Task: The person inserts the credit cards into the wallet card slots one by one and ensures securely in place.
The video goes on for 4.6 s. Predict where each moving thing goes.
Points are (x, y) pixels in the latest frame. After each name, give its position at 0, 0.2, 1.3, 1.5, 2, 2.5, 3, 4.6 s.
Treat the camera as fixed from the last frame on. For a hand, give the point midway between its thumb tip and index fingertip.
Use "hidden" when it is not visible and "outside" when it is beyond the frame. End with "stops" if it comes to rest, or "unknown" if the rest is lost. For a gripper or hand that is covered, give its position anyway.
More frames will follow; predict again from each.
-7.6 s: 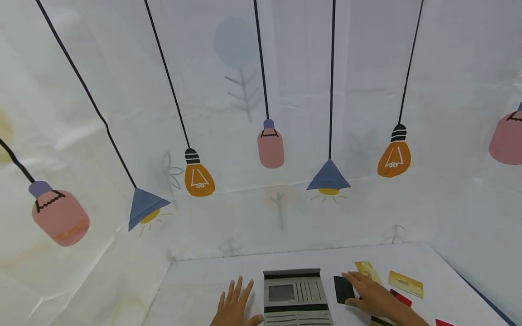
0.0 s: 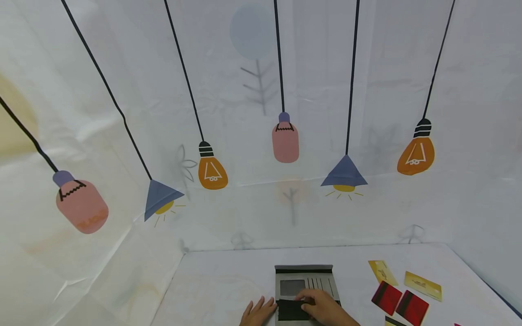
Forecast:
right hand: (299, 312) (299, 313) (301, 320) (300, 322) (304, 322) stops

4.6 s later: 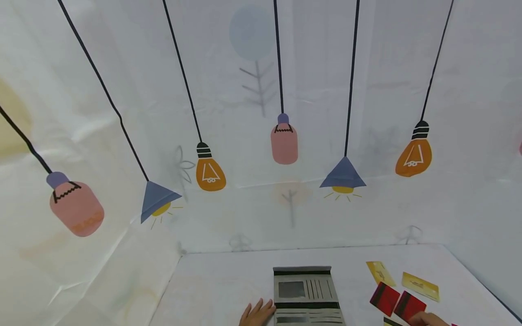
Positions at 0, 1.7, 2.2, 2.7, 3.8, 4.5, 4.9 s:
gold card with black stripe: (394, 323) hidden hidden (387, 317) (327, 301) (300, 294) (294, 299)

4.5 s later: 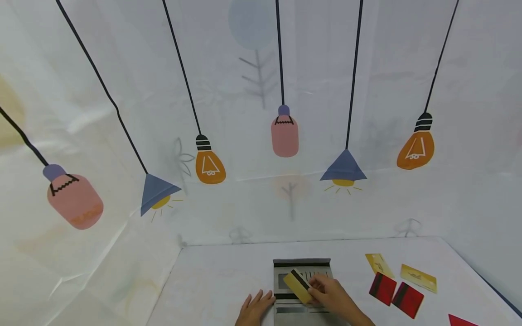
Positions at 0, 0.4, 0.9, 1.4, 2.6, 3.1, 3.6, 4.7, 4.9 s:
gold card with black stripe: (299, 286) (293, 291) (293, 294) (292, 298) (292, 303) stops
right hand: (309, 294) (302, 299) (302, 299) (298, 300) (295, 307) stops

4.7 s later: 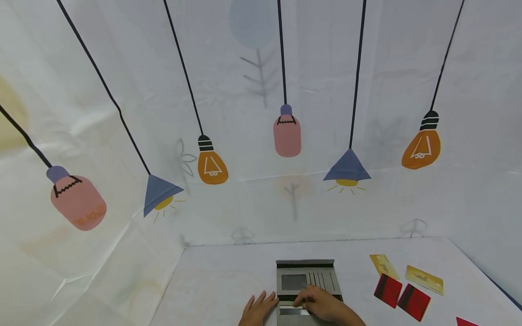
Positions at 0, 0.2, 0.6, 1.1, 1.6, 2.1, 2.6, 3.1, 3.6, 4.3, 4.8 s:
red card with black stripe: (388, 290) (388, 290) (388, 290) (388, 290) (388, 290) (388, 290) (387, 291) (387, 291) (388, 294) (385, 301) (367, 295)
right hand: (299, 312) (299, 312) (299, 312) (299, 312) (320, 299) (373, 286) (386, 291) (386, 293) (390, 289) (384, 290) (373, 291)

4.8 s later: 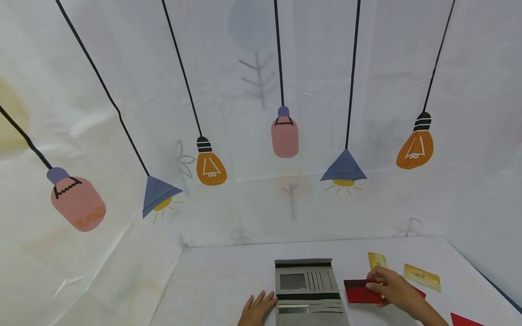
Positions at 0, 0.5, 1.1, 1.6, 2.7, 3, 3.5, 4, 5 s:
red card with black stripe: (364, 292) (337, 291) (310, 288) (291, 284) (291, 292) (292, 293) (292, 293) stops
right hand: (370, 289) (344, 290) (318, 289) (299, 289) (297, 294) (298, 294) (297, 296) (297, 297) (294, 303)

